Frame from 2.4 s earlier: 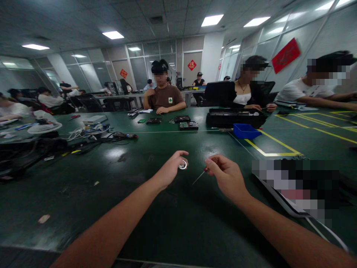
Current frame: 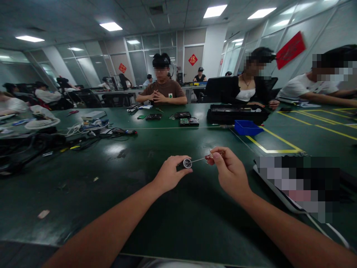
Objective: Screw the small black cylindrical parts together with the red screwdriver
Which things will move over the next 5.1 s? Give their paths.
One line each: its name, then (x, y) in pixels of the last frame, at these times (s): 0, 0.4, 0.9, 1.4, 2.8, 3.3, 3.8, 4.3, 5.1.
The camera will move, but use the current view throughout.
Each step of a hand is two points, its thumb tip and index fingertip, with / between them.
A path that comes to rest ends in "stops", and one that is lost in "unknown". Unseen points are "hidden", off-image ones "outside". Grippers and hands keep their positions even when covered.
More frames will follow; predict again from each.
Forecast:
small round end insert: (187, 163) (186, 162) (185, 161) (187, 162) (187, 163) (186, 162) (185, 161) (186, 163) (196, 170)
right hand: (214, 152)/(210, 153) (209, 158)/(205, 157) (210, 152)/(207, 153) (218, 148)/(212, 151) (213, 147)/(209, 152) (206, 153)/(204, 154) (205, 155)/(204, 155) (214, 152)/(211, 153) (212, 152)/(210, 154)

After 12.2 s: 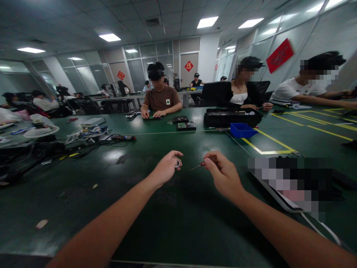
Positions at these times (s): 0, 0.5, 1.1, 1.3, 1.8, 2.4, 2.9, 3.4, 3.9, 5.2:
red screwdriver: (202, 165) (201, 162) (199, 163) (199, 165) (200, 166) (202, 162) (202, 160) (199, 163) (200, 163) (205, 154)
black cylinder with silver rim: (176, 163) (180, 170) (181, 167) (182, 169) (181, 168) (181, 168) (182, 168) (180, 167) (181, 167) (201, 199)
left hand: (178, 162)/(183, 156) (183, 175)/(185, 167) (187, 172)/(187, 164) (188, 174)/(188, 166) (187, 173)/(187, 166) (186, 173)/(187, 164) (188, 174)/(189, 165) (188, 173)/(187, 164) (187, 173)/(187, 164) (209, 209)/(207, 197)
right hand: (205, 158)/(203, 160) (207, 159)/(203, 158) (201, 161)/(201, 160) (203, 162)/(200, 162) (204, 160)/(198, 162) (208, 151)/(205, 157) (208, 154)/(204, 156) (201, 158)/(202, 162) (205, 157)/(202, 157) (213, 151)/(210, 150)

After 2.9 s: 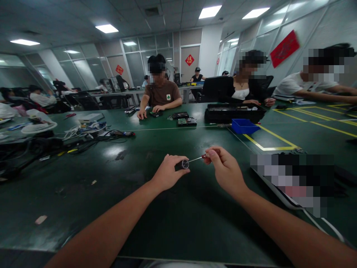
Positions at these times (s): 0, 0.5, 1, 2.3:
black cylinder with silver rim: (182, 165) (181, 164) (181, 164) (202, 196)
left hand: (189, 171)/(189, 162) (188, 169)/(188, 160) (188, 170)/(188, 161) (210, 206)/(208, 193)
right hand: (209, 150)/(205, 153) (202, 154)/(203, 159) (206, 154)/(204, 153) (216, 147)/(212, 147)

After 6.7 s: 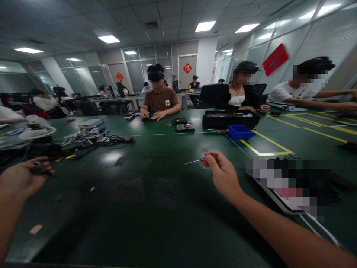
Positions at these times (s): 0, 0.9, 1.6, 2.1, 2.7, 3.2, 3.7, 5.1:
red screwdriver: (201, 160) (202, 161) (200, 163) (199, 167) (202, 161) (198, 165) (199, 162) (200, 168)
black cylinder with silver rim: (39, 170) (178, 172) (180, 170) (180, 172) (182, 170) (180, 170) (179, 169) (181, 172)
left hand: (45, 158)/(53, 155) (179, 176)/(184, 169) (184, 175)/(187, 165) (184, 176)/(187, 167) (186, 176)/(187, 165) (185, 176)/(186, 165) (185, 175)/(186, 164) (186, 177)/(188, 166)
right hand: (207, 155)/(204, 155) (207, 156)/(204, 157) (204, 158)/(202, 160) (203, 160)/(200, 163) (210, 151)/(206, 156) (201, 161)/(201, 163) (204, 156)/(202, 157) (205, 161)/(200, 159)

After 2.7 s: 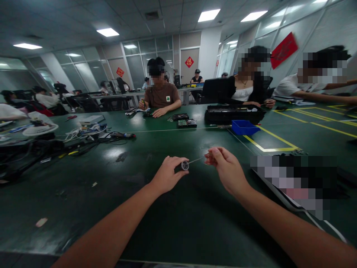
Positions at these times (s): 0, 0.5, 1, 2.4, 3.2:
red screwdriver: (204, 157) (200, 161) (201, 158) (202, 164) (206, 150)
black cylinder with silver rim: (184, 166) (181, 166) (180, 165) (183, 168) (176, 161)
small round end insert: (185, 165) (184, 165) (183, 164) (185, 167) (194, 178)
left hand: (188, 172)/(189, 161) (186, 172)/(188, 161) (186, 171)/(188, 160) (187, 173)/(189, 162) (180, 166)/(182, 157)
right hand: (212, 147)/(208, 151) (203, 156)/(203, 158) (206, 152)/(204, 153) (207, 157)/(202, 155) (212, 148)/(210, 146)

